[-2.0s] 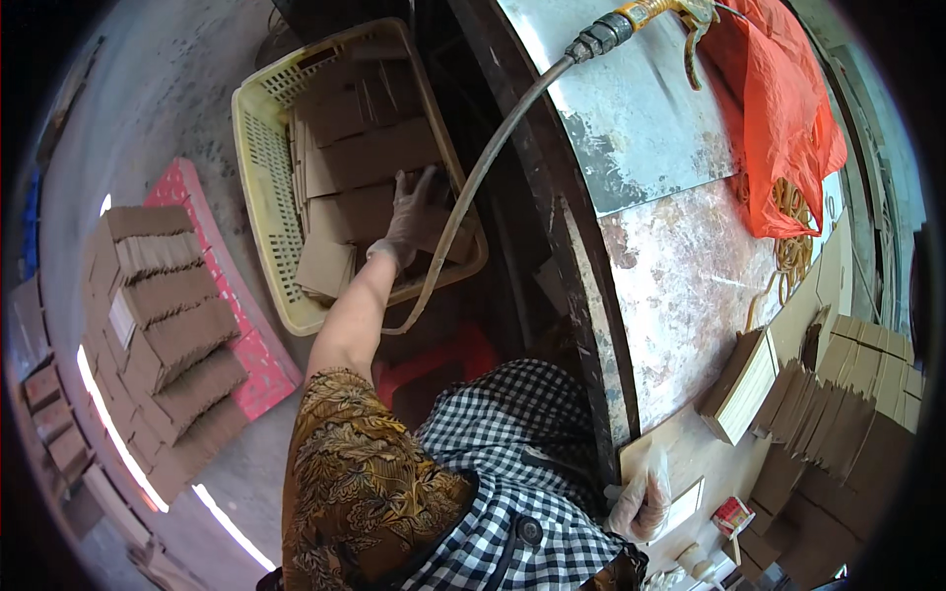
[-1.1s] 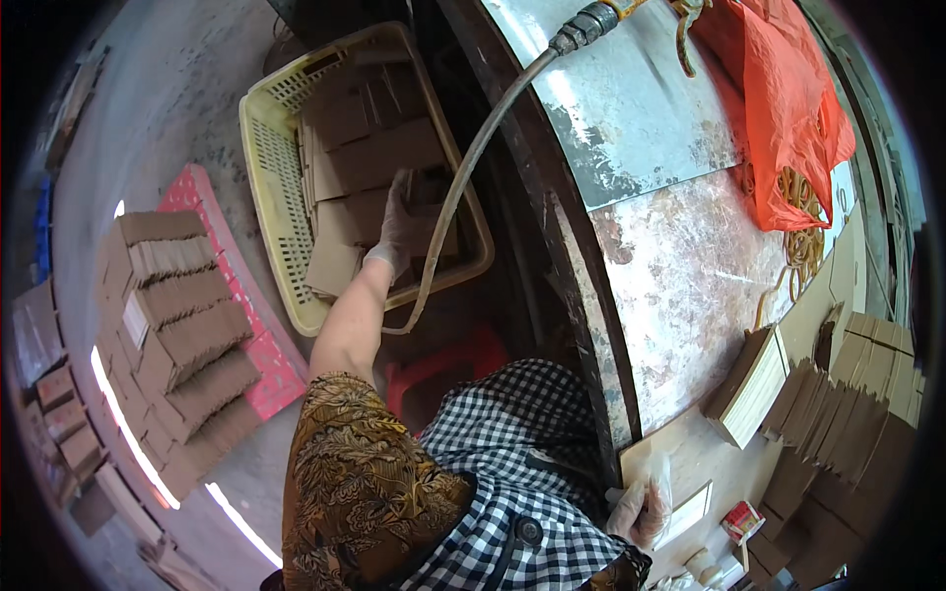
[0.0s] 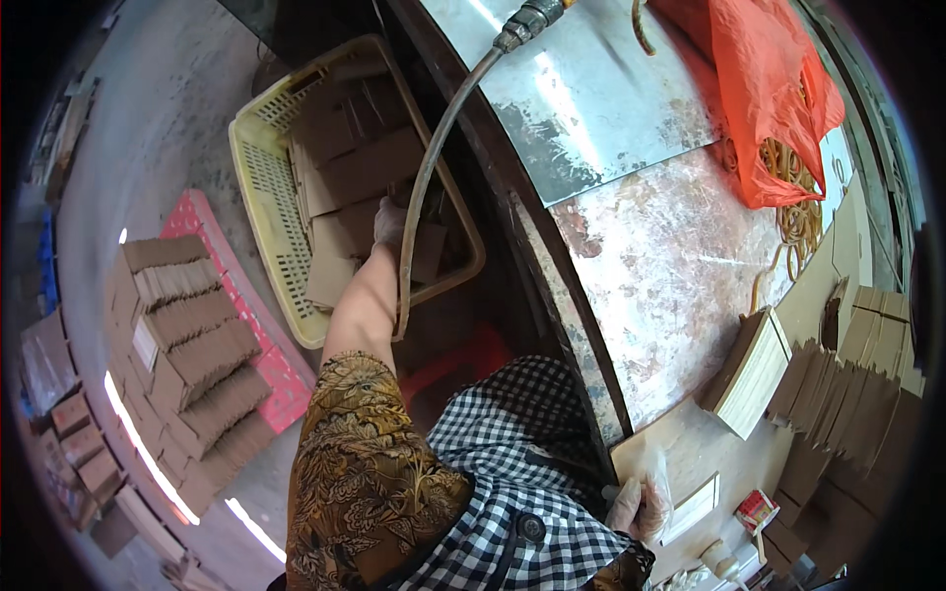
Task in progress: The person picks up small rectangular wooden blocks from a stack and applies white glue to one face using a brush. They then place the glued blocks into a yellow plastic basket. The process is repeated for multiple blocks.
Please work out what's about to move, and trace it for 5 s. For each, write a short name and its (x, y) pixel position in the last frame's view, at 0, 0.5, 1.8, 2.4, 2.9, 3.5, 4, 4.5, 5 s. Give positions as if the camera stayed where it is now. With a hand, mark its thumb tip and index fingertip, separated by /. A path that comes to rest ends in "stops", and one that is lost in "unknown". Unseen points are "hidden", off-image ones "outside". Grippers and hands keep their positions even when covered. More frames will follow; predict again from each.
stack of brown square boards: (421, 244) (434, 238) (407, 223) (323, 189) (261, 308) (779, 525) (753, 483) (762, 479) (770, 501)
left hand: (418, 207)/(395, 200) (452, 202)/(439, 184) (411, 227)/(402, 202) (283, 215)/(292, 200) (286, 394)/(161, 355) (780, 548)/(814, 477) (733, 488)/(786, 447) (731, 505)/(796, 444) (761, 541)/(822, 468)
right hand: (627, 486)/(651, 470) (623, 486)/(649, 476) (624, 479)/(648, 466) (623, 474)/(652, 461) (602, 588)/(748, 557) (750, 578)/(792, 551) (730, 508)/(778, 496) (757, 519)/(777, 473) (749, 524)/(782, 483)

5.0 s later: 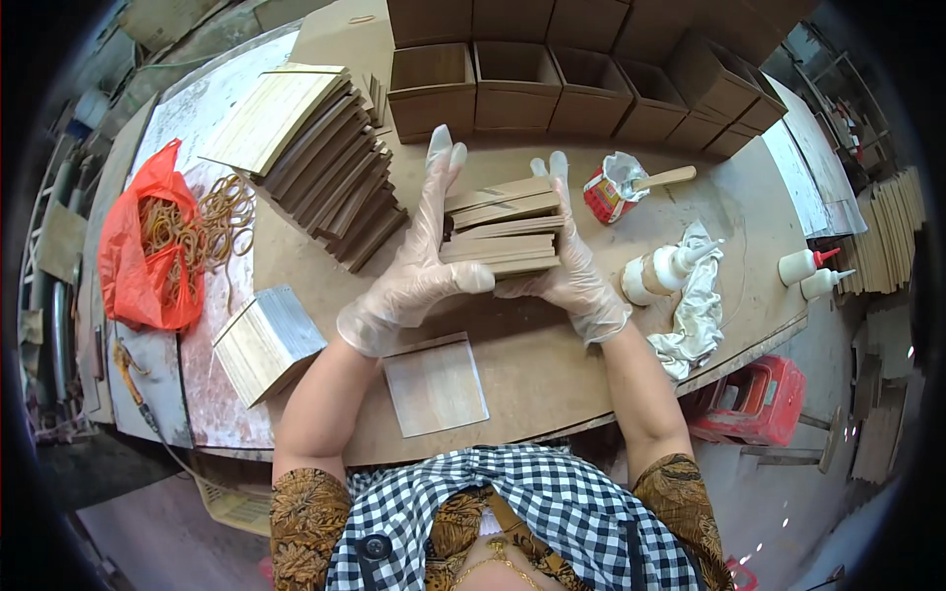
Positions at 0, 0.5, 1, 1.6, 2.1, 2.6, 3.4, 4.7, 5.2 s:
left hand: (502, 289)/(445, 139) (469, 186)/(474, 152) (461, 200)/(463, 160) (514, 171)/(469, 166) (487, 178)/(455, 141) (385, 388)/(383, 358) (429, 439)/(425, 412) stops
right hand: (520, 280)/(551, 166) (492, 292)/(555, 163) (483, 285)/(536, 177) (516, 180)/(515, 179) (507, 235)/(547, 127) (531, 260)/(515, 162) (448, 325)/(417, 320) (445, 339)/(420, 329) (447, 328)/(433, 318)

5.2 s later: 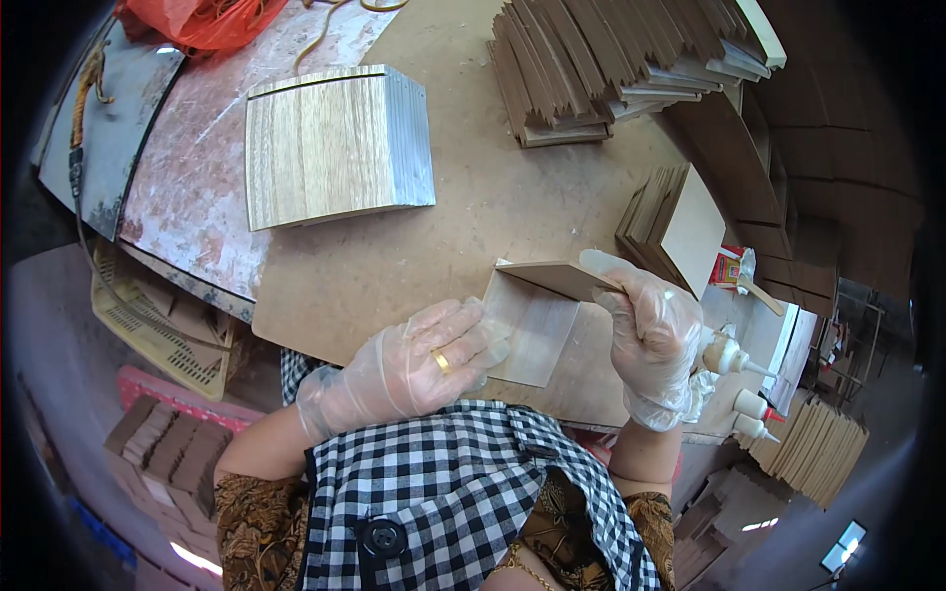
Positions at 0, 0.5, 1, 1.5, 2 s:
single brown square board: (559, 279) (553, 306) (552, 315) (558, 308) (559, 309)
left hand: (474, 376)/(497, 351) (464, 376)/(493, 351) (457, 392)/(497, 366) (465, 378)/(486, 362) (467, 386)/(479, 371)
right hand: (599, 291)/(604, 276) (595, 339)/(590, 299) (586, 354)/(575, 282) (599, 345)/(579, 283) (605, 342)/(581, 284)

